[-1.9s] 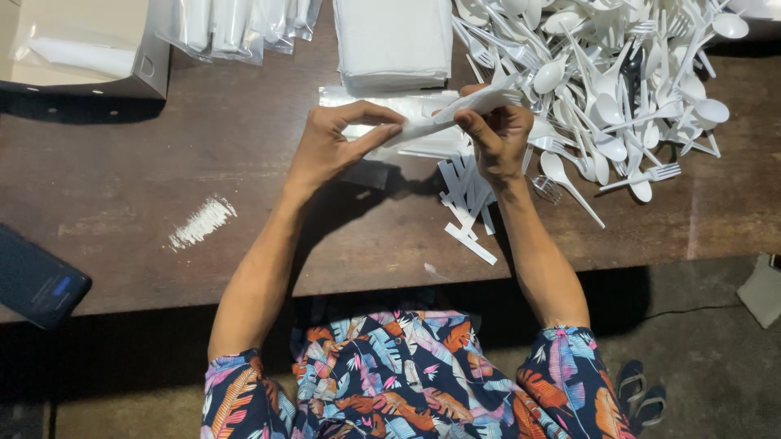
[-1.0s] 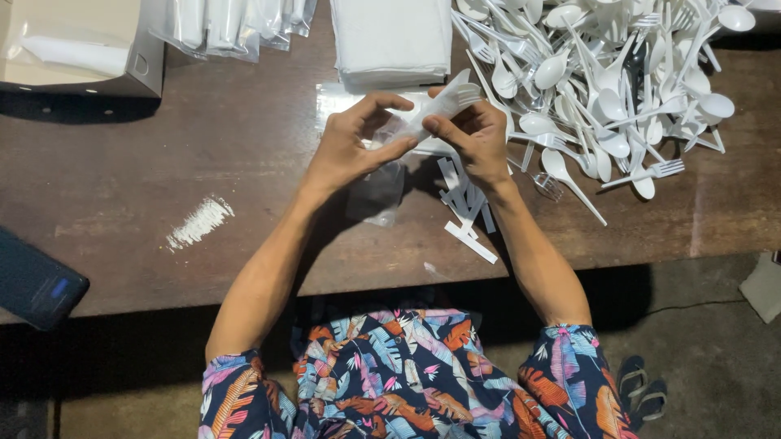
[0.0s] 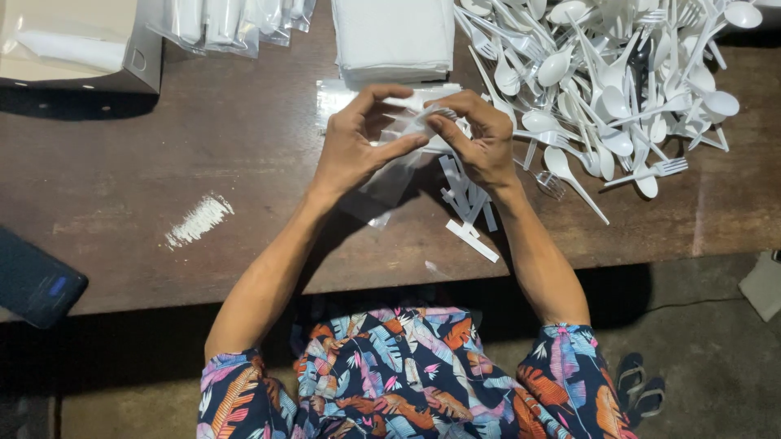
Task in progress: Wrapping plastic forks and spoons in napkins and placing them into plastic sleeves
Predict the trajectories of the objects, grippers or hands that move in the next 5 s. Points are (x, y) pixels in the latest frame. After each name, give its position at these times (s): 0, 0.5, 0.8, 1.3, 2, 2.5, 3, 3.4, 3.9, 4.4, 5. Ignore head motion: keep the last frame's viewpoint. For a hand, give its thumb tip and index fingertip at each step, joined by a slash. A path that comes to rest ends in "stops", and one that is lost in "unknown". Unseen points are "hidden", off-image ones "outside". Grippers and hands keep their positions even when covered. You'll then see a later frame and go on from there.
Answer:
napkin-wrapped fork and spoon bundle: (403, 144) (401, 151) (401, 159) (390, 155) (378, 170) (385, 183) (376, 185) (391, 158) (407, 106) stops
clear plastic sleeve: (389, 174) (395, 171) (398, 177) (386, 175) (379, 176) (387, 188) (378, 187) (394, 161) (410, 103) (413, 100) (417, 102)
left hand: (425, 144)/(409, 94) (415, 123)/(409, 109) (423, 147)/(405, 94) (426, 141)/(408, 96) (415, 148)/(399, 99) (421, 171)/(411, 99) (417, 162)/(386, 57) (418, 167)/(412, 107) (377, 121)/(369, 97) (370, 104)/(355, 67) (369, 98)/(367, 114)
right hand: (430, 118)/(430, 107) (435, 117)/(434, 108) (434, 117)/(440, 96) (434, 120)/(430, 107) (429, 140)/(427, 104) (435, 141)/(438, 113) (417, 132)/(419, 130) (426, 112)/(430, 113) (495, 74)/(488, 81) (461, 91)/(464, 83) (477, 93)/(466, 87)

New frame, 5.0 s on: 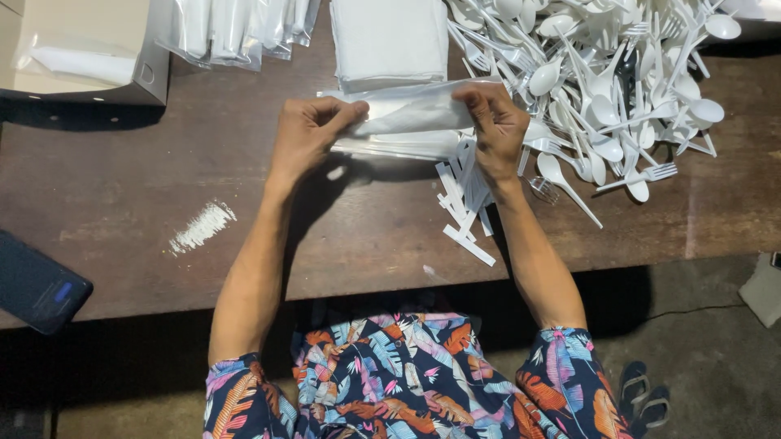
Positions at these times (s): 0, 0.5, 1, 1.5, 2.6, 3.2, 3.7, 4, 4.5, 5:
napkin-wrapped fork and spoon bundle: (403, 115) (410, 114) (402, 105) (397, 102) (389, 101) (413, 119) (423, 123) (421, 120) (423, 119) (427, 127)
clear plastic sleeve: (412, 110) (415, 111) (403, 98) (398, 96) (390, 93) (414, 113) (423, 119) (421, 115) (423, 115) (428, 121)
paper-wrapped toothpick: hidden (395, 147) (395, 147) (449, 117) (490, 74) (471, 91) hidden hidden hidden hidden
left hand: (367, 106)/(365, 122) (394, 121)/(395, 114) (376, 108)/(375, 104) (373, 106)/(372, 104) (365, 103)/(363, 103) (387, 122)/(386, 120) (397, 127)/(400, 125) (397, 125)/(400, 123) (396, 127)/(399, 122) (404, 136)/(399, 124)
right hand: (470, 101)/(460, 96) (463, 98)/(452, 97) (489, 80)/(491, 77) (457, 119)/(462, 113) (514, 79)/(523, 67) (485, 87)/(494, 83) (475, 91)/(475, 94) (493, 90)/(484, 121) (512, 79)/(460, 86) (501, 87)/(456, 98)

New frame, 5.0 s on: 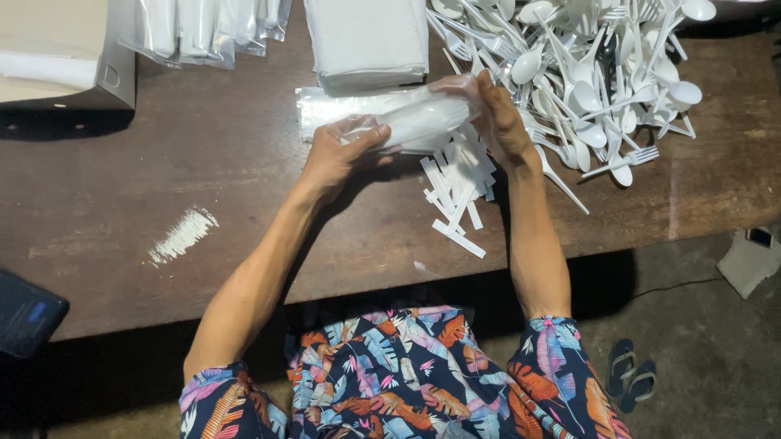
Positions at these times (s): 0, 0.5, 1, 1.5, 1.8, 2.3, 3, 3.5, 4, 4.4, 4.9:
napkin-wrapped fork and spoon bundle: (411, 123) (408, 122) (412, 117) (420, 107) (426, 118) (395, 73) (338, 69) outside outside outside (242, 1)
clear plastic sleeve: (411, 117) (408, 116) (412, 111) (420, 101) (427, 109) (393, 69) (335, 64) outside outside outside (242, 1)
paper-wrapped toothpick: hidden hidden hidden hidden hidden (369, 92) (351, 74) (263, 23) hidden hidden hidden
left hand: (388, 133)/(383, 121) (385, 130)/(383, 117) (388, 129)/(388, 118) (394, 132)/(395, 122) (404, 154)/(402, 151) (386, 124)/(374, 112) (367, 108)/(350, 90) (267, 67)/(240, 51) (274, 75)/(260, 38) (265, 86)/(254, 35) (305, 81)/(297, 46)
right hand: (484, 80)/(439, 92) (472, 81)/(439, 96) (456, 99)/(441, 89) (440, 93)/(451, 67) (440, 92)/(457, 63) (389, 140)/(392, 113) (379, 114)/(383, 94) (292, 47)/(301, 40) (277, 29)/(272, 9) (282, 22)/(269, 0) (374, 86)/(369, 46)

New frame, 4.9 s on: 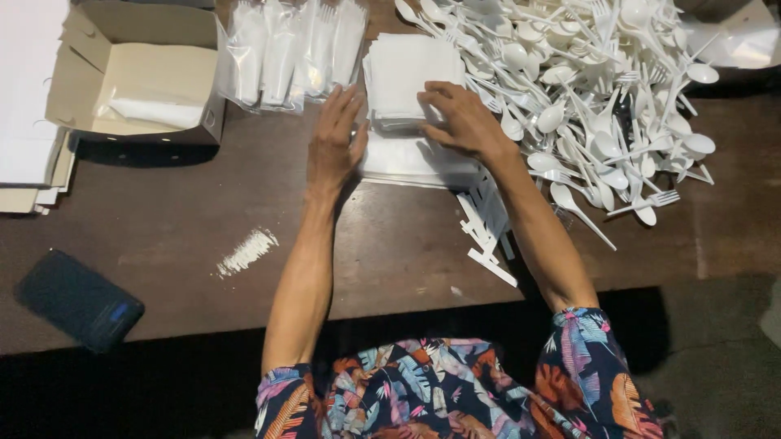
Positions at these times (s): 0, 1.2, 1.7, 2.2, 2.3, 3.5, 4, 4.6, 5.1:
white paper napkin: (412, 77) (414, 80) (414, 79) (423, 78) (422, 102) (417, 230) (415, 229) (420, 239) (420, 239)
left hand: (364, 123)/(362, 95) (380, 129)/(375, 95) (381, 133)/(373, 96) (374, 132)/(370, 94) (359, 131)/(364, 94) (416, 263)/(410, 205) (413, 284)/(397, 200) (497, 173)/(498, 150) (589, 79)/(594, 71)
right hand: (422, 128)/(418, 97) (435, 102)/(435, 95) (436, 100)/(446, 93) (454, 73)/(458, 72) (455, 114)/(457, 107) (423, 257)/(422, 210) (430, 251)/(430, 210) (592, 115)/(599, 103) (590, 119)/(599, 107)

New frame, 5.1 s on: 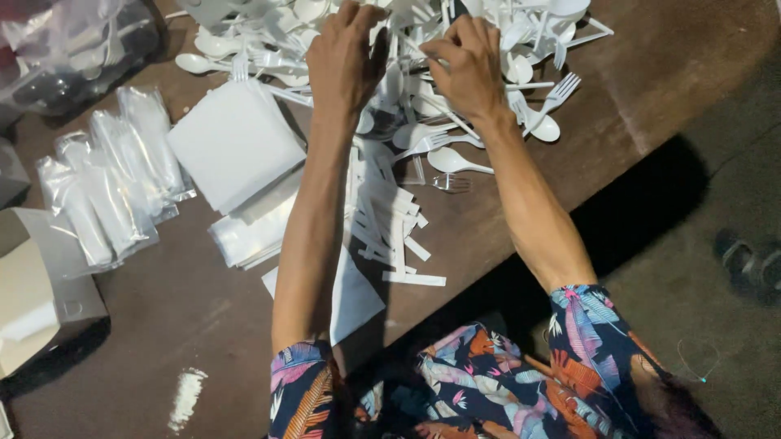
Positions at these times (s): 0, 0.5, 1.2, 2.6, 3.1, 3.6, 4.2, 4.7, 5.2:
white paper napkin: (342, 293) (342, 293) (342, 293) (342, 293) (342, 293) (342, 293) (342, 293) (308, 287) (309, 277)
white plastic spoon: hidden (439, 26) (451, 12) (320, 128) (256, 208) (267, 235) (273, 261) (306, 292) (299, 288)
white plastic fork: hidden hidden outside (308, 123) (247, 204) (261, 231) (272, 263) (305, 295) (298, 290)
left hand: (380, 32)/(380, 21) outside outside (283, 110)/(271, 113) (203, 185)/(194, 173) (225, 217)/(215, 204) (229, 259)/(228, 248) (265, 279)/(268, 271) (262, 283)/(257, 263)
right hand: (426, 60)/(424, 44) (430, 50)/(421, 36) (446, 29)/(441, 7) (330, 139)/(321, 112) (260, 221)/(252, 199) (273, 239)/(265, 237) (297, 243)/(294, 233) (306, 245)/(306, 236) (307, 246)/(283, 232)

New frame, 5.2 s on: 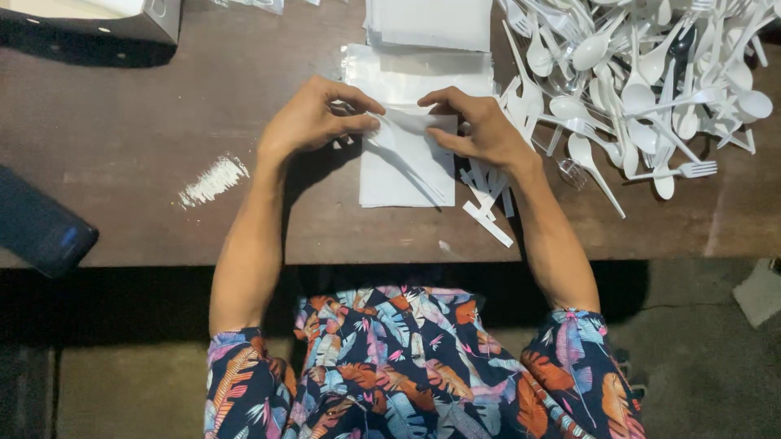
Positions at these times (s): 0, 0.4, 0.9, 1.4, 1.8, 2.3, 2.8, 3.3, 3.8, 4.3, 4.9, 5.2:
white paper napkin: (409, 159) (412, 158) (416, 156) (406, 162) (400, 160) (400, 158) (413, 160) (413, 160) (413, 146) (420, 123) (411, 131) (411, 124)
white plastic spoon: (403, 161) (405, 159) (409, 146) (392, 137) (390, 135) (387, 133) (405, 135) (404, 134) (403, 120) (424, 96) (412, 94) (404, 86)
white plastic fork: (400, 162) (402, 160) (406, 147) (389, 135) (387, 133) (384, 130) (403, 133) (402, 131) (400, 117) (419, 88) (407, 86) (399, 80)
left hand: (378, 132)/(382, 111) (376, 128)/(378, 109) (374, 120)/(372, 110) (374, 117)/(370, 109) (376, 116)/(368, 106) (377, 102)/(356, 95) (408, 153)/(392, 94) (412, 154)/(393, 91) (416, 143)/(387, 52) (429, 93)/(423, 71) (416, 87)/(406, 72) (411, 81)/(399, 65)
right hand: (429, 131)/(423, 101) (429, 125)/(426, 91) (432, 134)/(429, 105) (420, 164)/(417, 154) (408, 174)/(409, 159) (413, 171)/(410, 158) (420, 158)/(428, 143) (411, 156)/(429, 137) (418, 141)/(424, 129) (425, 119)/(434, 107) (426, 134)/(428, 130) (433, 139)/(429, 127)

